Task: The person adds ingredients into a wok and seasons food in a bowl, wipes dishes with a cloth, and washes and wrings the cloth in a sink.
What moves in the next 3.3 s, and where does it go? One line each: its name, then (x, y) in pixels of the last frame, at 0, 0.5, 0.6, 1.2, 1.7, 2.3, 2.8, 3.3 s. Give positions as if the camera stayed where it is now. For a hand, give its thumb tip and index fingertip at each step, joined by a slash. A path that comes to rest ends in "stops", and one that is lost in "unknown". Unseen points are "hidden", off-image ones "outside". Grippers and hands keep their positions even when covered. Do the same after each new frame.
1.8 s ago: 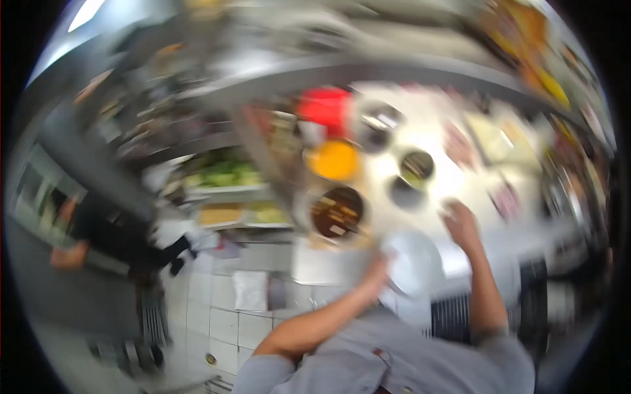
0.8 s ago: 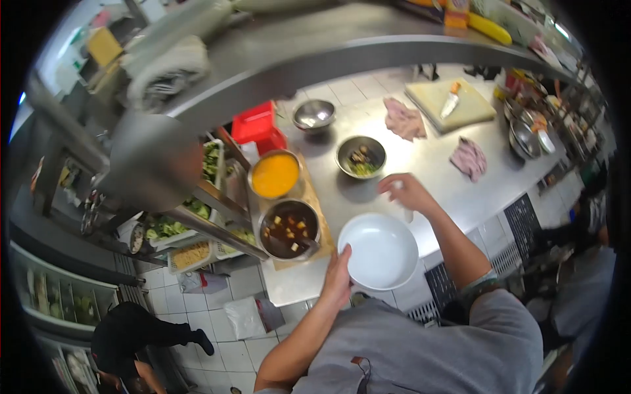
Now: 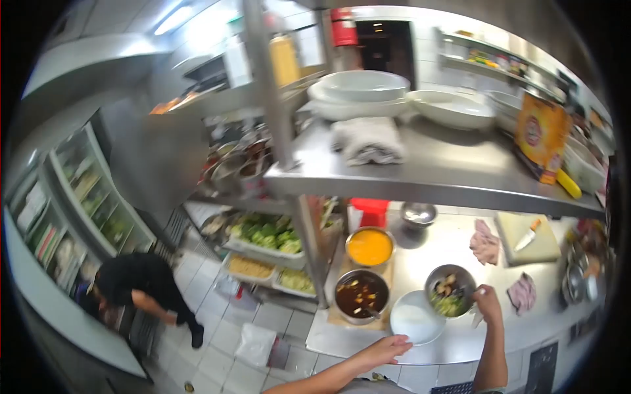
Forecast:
steel bowl of chopped vegetables: (451, 291) (419, 315) stops
small white wipe: (477, 317) (462, 334) (473, 321) (484, 156) (395, 121) (496, 126) hidden hidden
grey-white cloth: (368, 141) (390, 139) (365, 133) (386, 341) (208, 359) (171, 355) (156, 338) (137, 331)
left hand: (411, 341)/(410, 335) (391, 139)/(373, 115) (367, 144)/(359, 126) (360, 355)/(391, 326) (201, 365)/(205, 353) (166, 362)/(168, 349) (152, 341)/(152, 329) (132, 332)/(131, 324)
right hand: (474, 295)/(474, 295) (455, 309)/(459, 316) (476, 302)/(473, 304) (493, 162)/(493, 160) (399, 125)/(405, 126) (500, 100)/(505, 98) (165, 268)/(165, 238) (110, 202)/(119, 190)

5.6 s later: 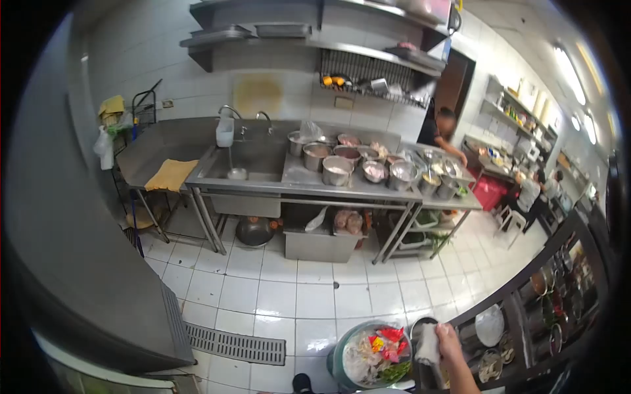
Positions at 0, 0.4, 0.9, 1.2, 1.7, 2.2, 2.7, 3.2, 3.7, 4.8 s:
grey-white cloth: hidden (421, 363) (384, 348) (376, 315) (367, 281) (361, 239) (332, 183) (266, 144) (256, 142) (259, 136)

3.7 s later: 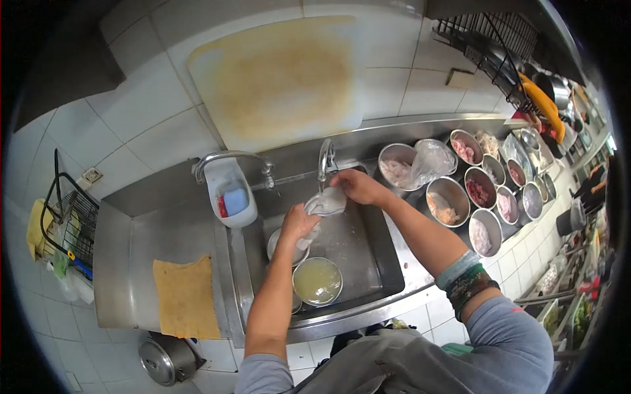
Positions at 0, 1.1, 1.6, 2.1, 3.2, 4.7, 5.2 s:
grey-white cloth: (321, 207) (326, 195) (334, 225) (349, 254) (387, 243) (460, 356) (429, 359)
left hand: (322, 216)/(312, 209) (334, 194)/(340, 194) (336, 214)/(336, 215) (370, 247)/(368, 248) (389, 236)/(387, 233) (471, 349)/(468, 339) (129, 280)/(111, 257)
right hand: (333, 188)/(332, 181) (339, 212)/(344, 210) (329, 168)/(336, 168) (360, 240)/(348, 227) (378, 253)/(378, 255) outside (420, 370)/(422, 357)

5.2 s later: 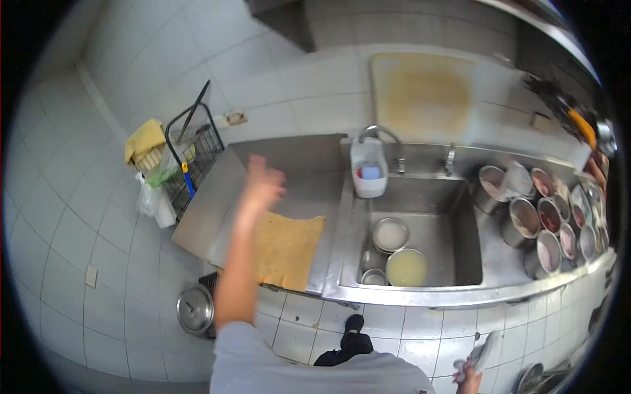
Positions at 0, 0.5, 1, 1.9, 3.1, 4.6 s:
grey-white cloth: (480, 357) (476, 359) (471, 362) (439, 383) outside hidden
left hand: (278, 180)/(263, 162) (158, 168)/(151, 159) (171, 183)/(170, 172) (360, 241)/(361, 230) (494, 367)/(499, 361) unknown
right hand: (471, 365)/(474, 356) (465, 335)/(473, 336) (464, 366)/(463, 368) (426, 385)/(427, 384) outside unknown

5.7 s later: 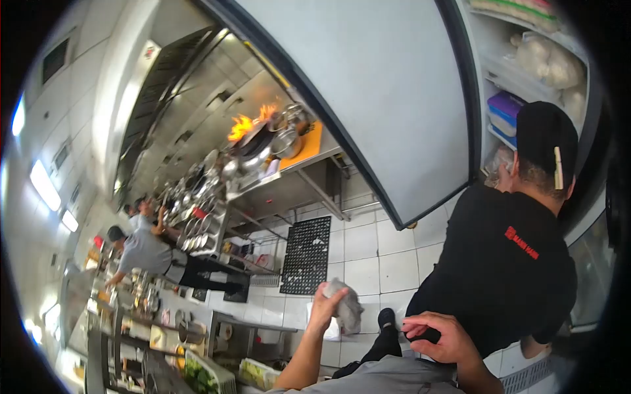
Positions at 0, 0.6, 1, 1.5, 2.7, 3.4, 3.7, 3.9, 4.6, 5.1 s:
grey-white cloth: (344, 304) (302, 259) (286, 221) (290, 183) (300, 102) (333, 128) (335, 134) (333, 129) (343, 131) (353, 113)
left hand: (345, 289)/(341, 288) (301, 270)/(310, 255) (276, 227)/(275, 222) (298, 192)/(299, 191) (287, 107)/(290, 105) (321, 147)/(320, 140) (325, 151)/(326, 148) (322, 137)/(321, 139) (333, 132)/(329, 133) (308, 153)/(307, 150)
right hand: (411, 346)/(408, 321) (306, 264)/(308, 249) (309, 210)/(307, 205) (285, 180)/(289, 176) (310, 96)/(313, 94) (345, 129)/(343, 124) (350, 139)/(349, 139) (344, 117)/(344, 114) (351, 93)/(356, 92) (347, 123)/(349, 114)

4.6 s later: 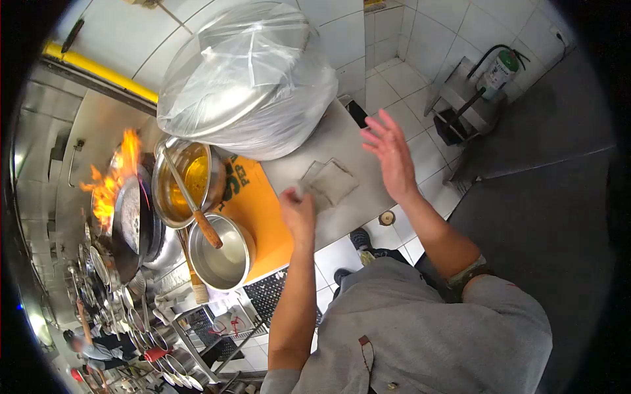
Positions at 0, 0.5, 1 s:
grey-white cloth: (327, 183) (330, 132) (371, 184)
left hand: (309, 194)/(294, 191) (300, 279)/(287, 267) (282, 332)/(277, 328)
right hand: (392, 136)/(381, 114) (323, 157)/(321, 135) (388, 206)/(372, 190)

